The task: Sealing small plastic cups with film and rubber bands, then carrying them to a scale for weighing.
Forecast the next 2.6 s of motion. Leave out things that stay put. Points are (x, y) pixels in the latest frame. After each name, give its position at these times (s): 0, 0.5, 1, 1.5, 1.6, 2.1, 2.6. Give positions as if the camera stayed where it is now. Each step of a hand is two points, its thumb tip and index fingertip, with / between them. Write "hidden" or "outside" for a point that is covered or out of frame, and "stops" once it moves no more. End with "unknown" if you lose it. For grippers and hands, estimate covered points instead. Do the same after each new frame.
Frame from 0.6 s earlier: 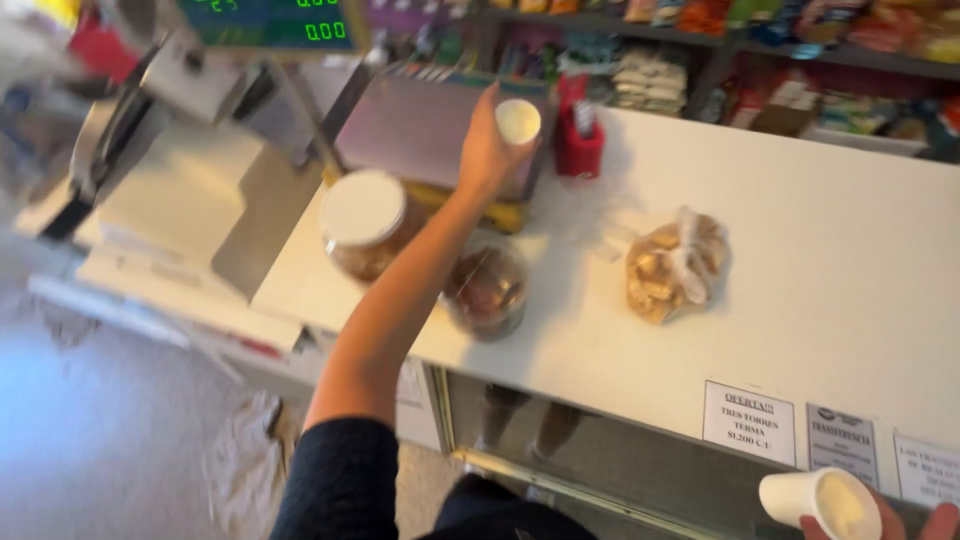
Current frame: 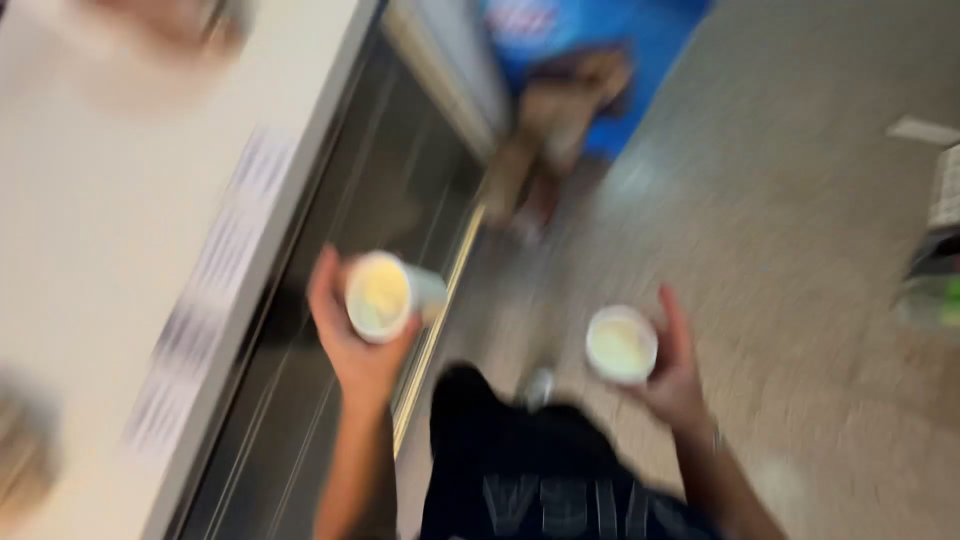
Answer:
small white plastic cup with pale filling: (384, 295) outside outside outside outside outside outside
small white plastic cup with pale filling: (621, 345) outside outside outside outside outside outside
left hand: (427, 318)/(330, 254) outside outside outside outside outside outside
right hand: (615, 387)/(673, 291) outside outside outside outside outside outside

